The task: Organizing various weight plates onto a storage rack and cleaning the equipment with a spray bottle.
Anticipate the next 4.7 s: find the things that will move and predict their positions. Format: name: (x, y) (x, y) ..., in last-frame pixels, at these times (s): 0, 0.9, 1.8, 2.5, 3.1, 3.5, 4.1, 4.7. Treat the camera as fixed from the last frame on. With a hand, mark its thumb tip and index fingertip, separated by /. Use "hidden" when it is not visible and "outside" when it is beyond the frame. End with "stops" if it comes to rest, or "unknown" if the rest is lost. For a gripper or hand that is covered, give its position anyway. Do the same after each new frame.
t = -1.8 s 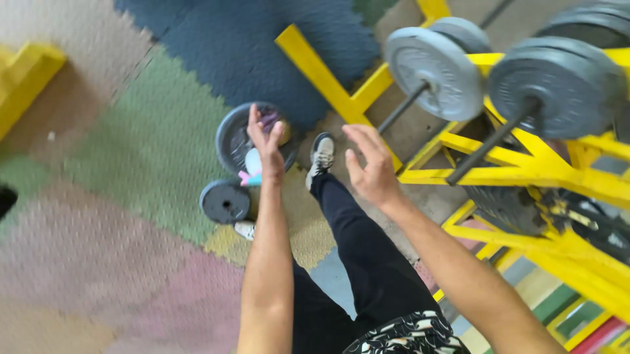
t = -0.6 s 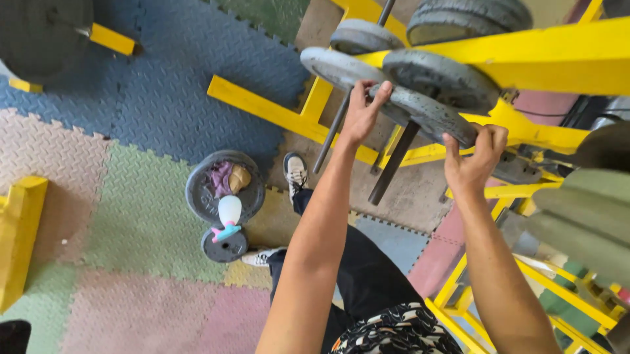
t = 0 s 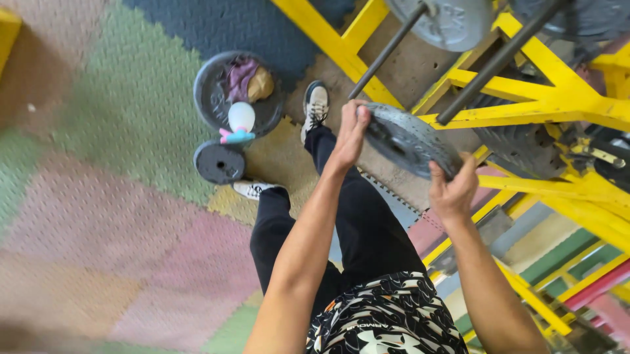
gray Sports Authority weight plate: (408, 141) (193, 207) (201, 194) stops
chipped gray Barbell weight plate: (581, 17) (581, 17) (581, 17) (581, 17) (581, 17) outside (508, 46) (321, 154)
left hand: (363, 111)/(366, 109) (188, 225)/(196, 219) (186, 223)/(196, 221) (169, 174)/(164, 169) outside outside (510, 6)/outside (277, 146)/(272, 142)
right hand: (430, 161)/(453, 153) (192, 189)/(183, 180) (189, 199)/(178, 175) (219, 158)/(208, 147) outside (608, 9)/outside (533, 69)/(553, 75) (335, 158)/(351, 146)

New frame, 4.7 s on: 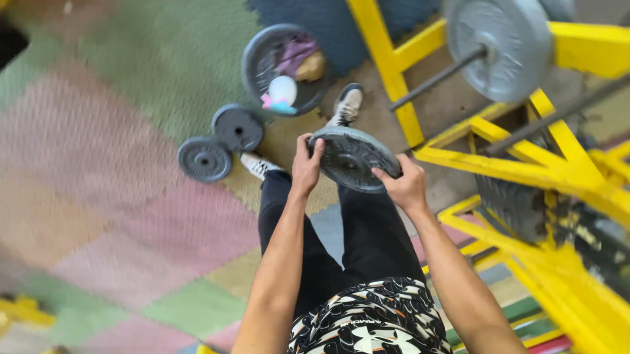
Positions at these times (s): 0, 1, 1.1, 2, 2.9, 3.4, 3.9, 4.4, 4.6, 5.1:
chipped gray Barbell weight plate: (354, 160) (243, 128) stops
gray-green 10 lb weight plate: hidden hidden hidden hidden outside outside outside outside (615, 247) (401, 246)
left hand: (324, 141)/(315, 135) (215, 136)/(212, 136) (214, 135)/(212, 135) (217, 135)/(202, 131) (486, 158)/(486, 119) outside outside outside outside (370, 304)/(362, 295)
right hand: (374, 169)/(391, 162) (253, 125)/(258, 106) (251, 124)/(257, 104) (247, 147)/(244, 130) (538, 235)/(558, 213) outside outside outside outside (485, 344)/(495, 320)

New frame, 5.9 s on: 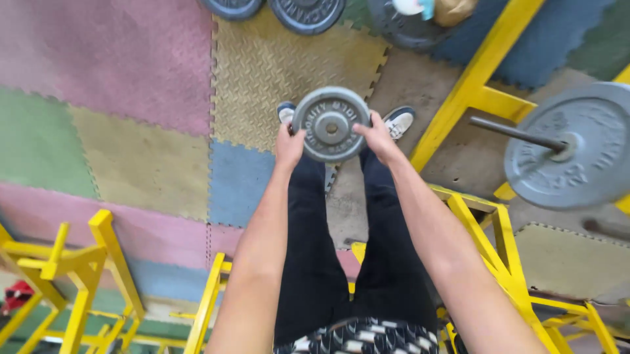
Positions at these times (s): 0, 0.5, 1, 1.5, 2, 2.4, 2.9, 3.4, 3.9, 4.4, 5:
gray-green 10 lb weight plate: (331, 125) (311, 82) (305, 71) (300, 65) stops
wider olive-gray weight plate: outside outside outside outside outside outside outside outside outside (537, 278) (362, 103)
left hand: (304, 131)/(295, 122) (290, 80)/(277, 72) (289, 70)/(280, 65) (331, 86)/(304, 66) outside outside outside outside outside (455, 212)/(440, 171) (343, 111)/(329, 96)
right hand: (355, 127)/(358, 114) (326, 79)/(330, 70) (321, 77)/(334, 69) (378, 123)/(384, 104) (591, 315)/(628, 299) outside outside outside outside (555, 309)/(568, 288) (389, 111)/(392, 104)

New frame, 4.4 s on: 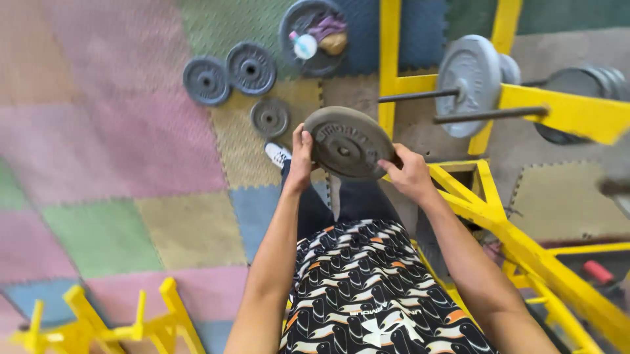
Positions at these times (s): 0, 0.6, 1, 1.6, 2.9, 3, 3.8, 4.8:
gray-green 10 lb weight plate: (270, 118) (270, 118) (270, 118) (270, 118) (280, 125) (285, 123) (318, 118) (309, 110)
wider olive-gray weight plate: (348, 145) (300, 120) (298, 106) (294, 103) (284, 89) stops
left hand: (304, 133)/(306, 123) (298, 133)/(288, 129) (300, 123)/(288, 120) (300, 124)/(288, 126) (262, 121)/(254, 124) (264, 120)/(258, 124) (304, 114)/(288, 111) (338, 86)/(329, 55)
right hand: (380, 162)/(385, 150) (326, 121)/(327, 116) (320, 107)/(323, 100) (316, 105)/(323, 94) (281, 114)/(285, 103) (286, 113)/(289, 103) (322, 111)/(328, 99) (390, 158)/(396, 142)

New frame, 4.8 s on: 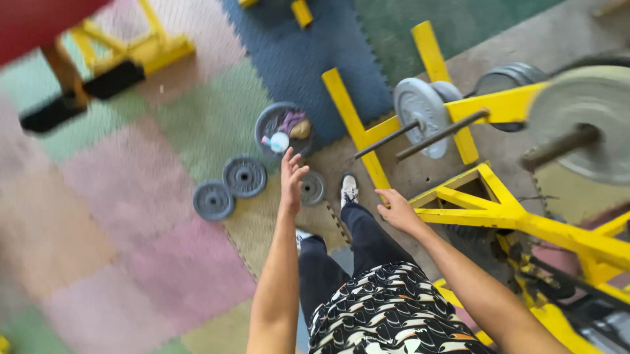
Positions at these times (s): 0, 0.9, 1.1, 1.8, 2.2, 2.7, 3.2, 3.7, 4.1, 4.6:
small gray-green weight plate: (585, 125) (541, 138) (545, 138) (446, 182) (341, 207) (317, 204) (312, 193) stops
left hand: (305, 169)/(291, 149) (585, 103)/(593, 74) (582, 109)/(592, 75) (434, 166)/(431, 142) (316, 210)/(308, 207) (303, 210)/(295, 211) (302, 200)/(291, 204) (301, 200)/(290, 205) (305, 197)/(290, 200) (315, 180)/(296, 170)
right hand: (379, 206)/(378, 189) (597, 190)/outside (607, 183)/outside (503, 217)/(518, 213) (359, 201)/(362, 194) (320, 193)/(322, 188) (311, 186)/(315, 174) (309, 187)/(315, 174) (317, 199)/(315, 186) (365, 199)/(363, 184)

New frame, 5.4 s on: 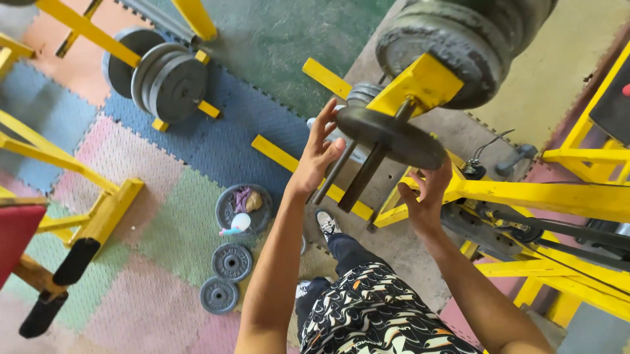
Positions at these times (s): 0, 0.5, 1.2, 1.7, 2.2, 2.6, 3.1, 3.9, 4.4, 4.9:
small gray-green weight plate: (302, 243) (302, 243) (302, 243) (302, 243) (302, 243) (302, 243) (302, 243) (281, 270) (273, 282) (272, 282)
black weight plate: (390, 137) (392, 135) (326, 231) (278, 292) (275, 286) (276, 276) (266, 280) stops
left hand: (341, 143)/(332, 105) (362, 123)/(355, 108) (282, 230)/(288, 211) (252, 314)/(258, 307) (265, 302)/(264, 304) (270, 289)/(265, 294) (272, 270)/(271, 275) (276, 281)/(276, 287) (273, 293)/(271, 299) (276, 286)/(277, 296)
right hand: (402, 185)/(438, 155) (409, 163)/(420, 155) (348, 250)/(354, 237) (276, 283)/(277, 272) (269, 281)/(266, 275) (268, 273)/(266, 266) (277, 249)/(271, 242) (270, 271)/(263, 260) (269, 285)/(258, 271) (273, 251)/(266, 246)

